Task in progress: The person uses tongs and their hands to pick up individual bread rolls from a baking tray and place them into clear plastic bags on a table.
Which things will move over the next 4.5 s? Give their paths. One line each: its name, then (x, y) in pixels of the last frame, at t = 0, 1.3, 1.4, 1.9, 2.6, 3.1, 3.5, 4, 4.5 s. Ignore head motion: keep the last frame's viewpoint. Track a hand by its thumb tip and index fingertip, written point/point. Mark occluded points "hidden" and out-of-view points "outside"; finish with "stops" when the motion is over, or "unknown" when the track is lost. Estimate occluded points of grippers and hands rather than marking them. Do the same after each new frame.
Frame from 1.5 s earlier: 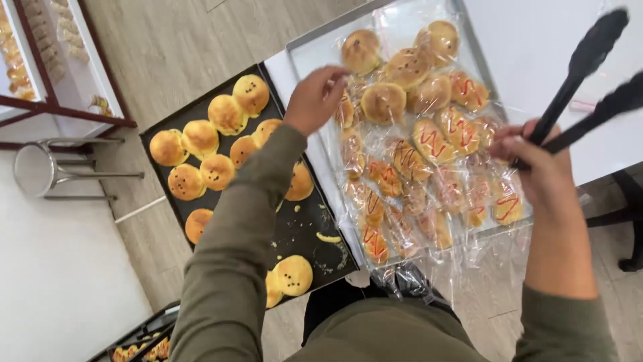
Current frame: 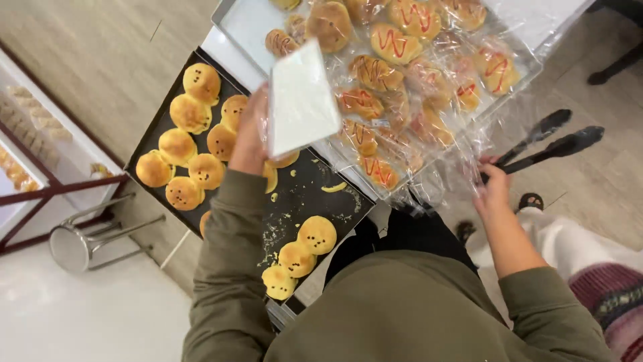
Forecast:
black tongs: (537, 149) outside outside (403, 116) (387, 127) (375, 115) (365, 118) (364, 103) (362, 120)
metal tray of bagged breads: (392, 70) outside outside (467, 18) stops
pack of clear plastic bags: (301, 99) (443, 53) (413, 77) (372, 122) (367, 140) (364, 129) (368, 122) (366, 127) (378, 139)
left hand: (279, 86)/(280, 84) (414, 30)/(410, 13) (397, 54)/(405, 38) (345, 121)/(342, 125) (333, 128)/(340, 121) (359, 144)/(350, 118) (363, 145)/(355, 139) (357, 143)/(352, 128) (361, 143)/(359, 134)
right hand: (479, 162)/(490, 161) (599, 43)/(625, 38) (621, 62)/outside (406, 157)/(413, 141) (403, 160)/(407, 144) (394, 135)/(393, 121) (385, 139)/(383, 128) (380, 131)/(377, 117) (381, 144)/(378, 130)

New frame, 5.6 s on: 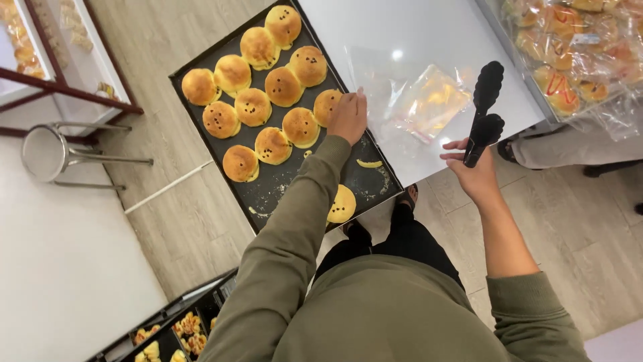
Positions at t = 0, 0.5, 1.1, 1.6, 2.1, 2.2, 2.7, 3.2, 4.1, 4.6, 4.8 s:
black tongs: (482, 119) (460, 149) (353, 139) (370, 195) (374, 180) (379, 162) (297, 210) (277, 230) (374, 205) (365, 204) (357, 201)
clear plastic bag: (370, 85) (372, 109) (323, 181) (303, 196) (349, 178) (351, 149) (280, 180) (257, 223) (217, 216) (235, 202) (235, 204)
left hand: (364, 94)/(362, 98) (364, 138)/(369, 116) (327, 206)/(325, 192) (318, 206)/(321, 190) (366, 207)/(354, 188) (401, 234)/(377, 196) (273, 235)/(265, 207) (254, 247)/(245, 202) (196, 226)/(195, 215) (217, 211)/(219, 196) (217, 213)/(220, 198)
right hand: (450, 162)/(460, 148) (416, 168)/(424, 166) (341, 191)/(345, 167) (400, 206)/(402, 216) (403, 193)/(404, 203) (405, 178)/(400, 189) (324, 227)/(321, 230) (298, 244)/(294, 227) (381, 222)/(390, 208) (375, 215)/(383, 205) (369, 209)/(378, 196)

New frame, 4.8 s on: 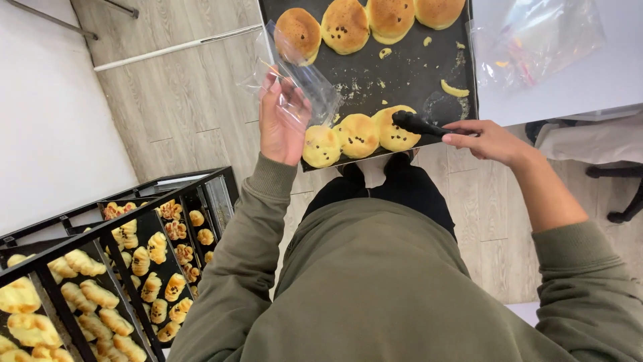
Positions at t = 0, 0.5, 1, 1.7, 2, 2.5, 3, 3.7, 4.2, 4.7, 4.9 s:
black tongs: (427, 128) (430, 130) (420, 131) (422, 123) (412, 118) (403, 119) (404, 113) (392, 115) (406, 104) (442, 132) (439, 129)
clear plastic bag: (296, 82) (278, 94) (347, 43) (328, 44) (332, 44) (347, 48) (347, 42) (348, 58) (314, 50) (321, 49) (316, 61)
round bread roll with dark seeds: (397, 129) (402, 129) (388, 114) (393, 95) (387, 91) (379, 94) (379, 87) (372, 91) (399, 82) (407, 85) (407, 85)
left hand: (276, 85)/(275, 69) (262, 99)/(257, 82) (324, 47)/(315, 24) (333, 60)/(312, 36) (334, 62)/(324, 40) (353, 69)/(340, 34) (359, 73)/(345, 34) (365, 99)/(348, 66) (314, 55)/(306, 39) (317, 66)/(310, 48) (316, 64)/(310, 48)
right hand: (444, 140)/(449, 130) (444, 137)/(446, 123) (437, 149)/(428, 134) (434, 142)/(428, 128) (425, 140)/(422, 124) (418, 142)/(415, 126) (412, 136)/(417, 117) (406, 138)/(404, 129) (412, 112)/(422, 109) (434, 151)/(470, 136) (430, 150)/(466, 133)

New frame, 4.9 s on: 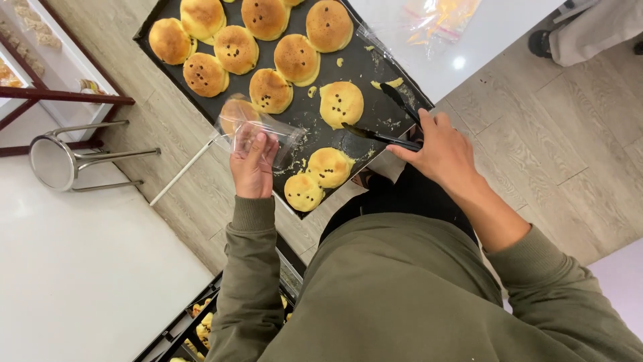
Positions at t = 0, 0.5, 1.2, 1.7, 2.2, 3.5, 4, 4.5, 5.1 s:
black tongs: (392, 125) (366, 148) (365, 146) (345, 134) (337, 129) (358, 146) (358, 166) (373, 118) (349, 143)
clear plastic bag: (259, 133) (284, 115) (280, 112) (278, 118) (309, 128) (332, 149) (306, 154) (275, 162) (263, 149)
round bread roll with dark seeds: (341, 105) (341, 105) (341, 105) (341, 105) (341, 105) (341, 105) (341, 105) (325, 112) (309, 150)
left hand: (260, 135)/(250, 126) (272, 127)/(274, 115) (284, 126)/(277, 112) (291, 135)/(275, 114) (326, 179)/(270, 106) (328, 156)/(299, 134) (287, 157)/(288, 141) (241, 164)/(257, 156) (235, 145)/(246, 133)
right hand: (391, 148)/(422, 112) (382, 166)/(382, 144) (389, 163)/(385, 145) (375, 150)/(369, 137) (358, 140)/(347, 127) (375, 160)/(368, 137) (367, 178)/(364, 149) (379, 122)/(383, 124) (371, 151)/(360, 139)

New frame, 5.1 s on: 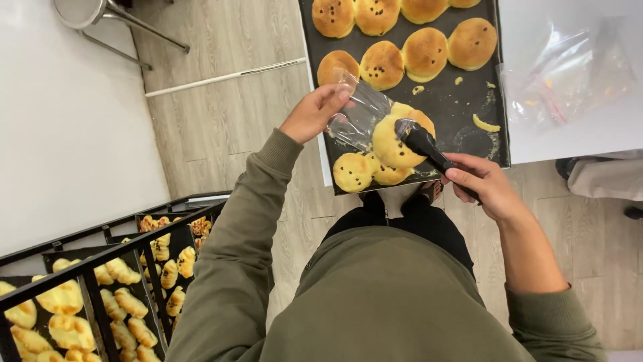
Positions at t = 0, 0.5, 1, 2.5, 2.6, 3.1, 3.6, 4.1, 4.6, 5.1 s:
black tongs: (432, 153) (470, 143) (448, 154) (436, 134) (445, 133) (422, 110) (398, 103) (495, 131) outside outside
clear plastic bag: (362, 113) (409, 105) (393, 104) (413, 98) (422, 98) (410, 81) (374, 81) (398, 73) outside outside
round bread roll with dark seeds: (402, 138) (448, 115) (428, 131) (419, 112) (427, 107) (398, 86) (372, 83) (396, 73) outside outside
left hand: (348, 93)/(350, 88) (395, 93)/(385, 82) (390, 92)/(378, 81) (409, 100)/(396, 87) (401, 111)/(400, 90) (426, 125)/(400, 90) (376, 89)/(366, 82) (381, 63)/(390, 64) outside outside
right hand: (450, 171)/(442, 156) (480, 162)/(471, 147) (460, 174)/(457, 159) (448, 157)/(444, 144) (454, 154)/(449, 142) (429, 132)/(425, 124) (405, 124)/(410, 119) (520, 144)/(486, 142) outside/(619, 97) outside

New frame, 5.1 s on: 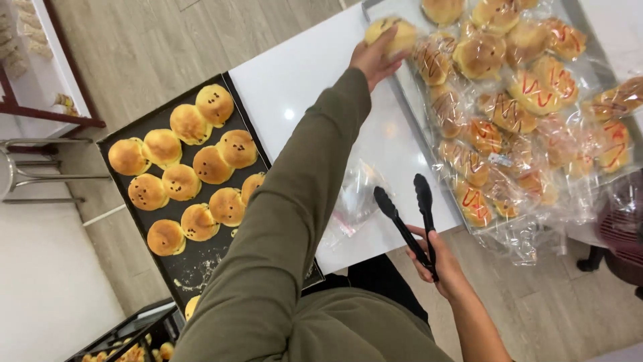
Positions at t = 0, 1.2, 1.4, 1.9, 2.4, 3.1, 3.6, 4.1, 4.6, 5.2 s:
black tongs: (414, 229) (312, 279) (299, 287) (345, 268) (368, 257) (353, 233) (291, 293) (197, 350) (203, 353) (244, 319)
clear plastic bag: (392, 36) hidden hidden hidden hidden hidden hidden (212, 260) (212, 260) hidden
round bread roll with dark seeds: (392, 36) hidden hidden hidden hidden hidden hidden (212, 260) (212, 260) hidden
clear plastic bag: hidden (243, 279) (243, 279) (243, 279) (321, 181) (256, 222) outside outside outside outside
left hand: (395, 28)/(395, 31) (148, 309)/(160, 298) (142, 315)/(155, 305) (287, 237)/(295, 231) (331, 196)/(332, 182) (283, 198)/(282, 183) outside/(248, 330) (143, 340)/(151, 324) outside/(147, 352) (132, 337)/(150, 316)
right hand: (431, 229)/(405, 226) (313, 295)/(326, 279) (303, 306)/(315, 287) (353, 294)/(351, 308) (378, 280)/(372, 289) (360, 248)/(354, 256) (267, 319)/(284, 316) outside/(224, 357) outside (258, 335)/(262, 332)

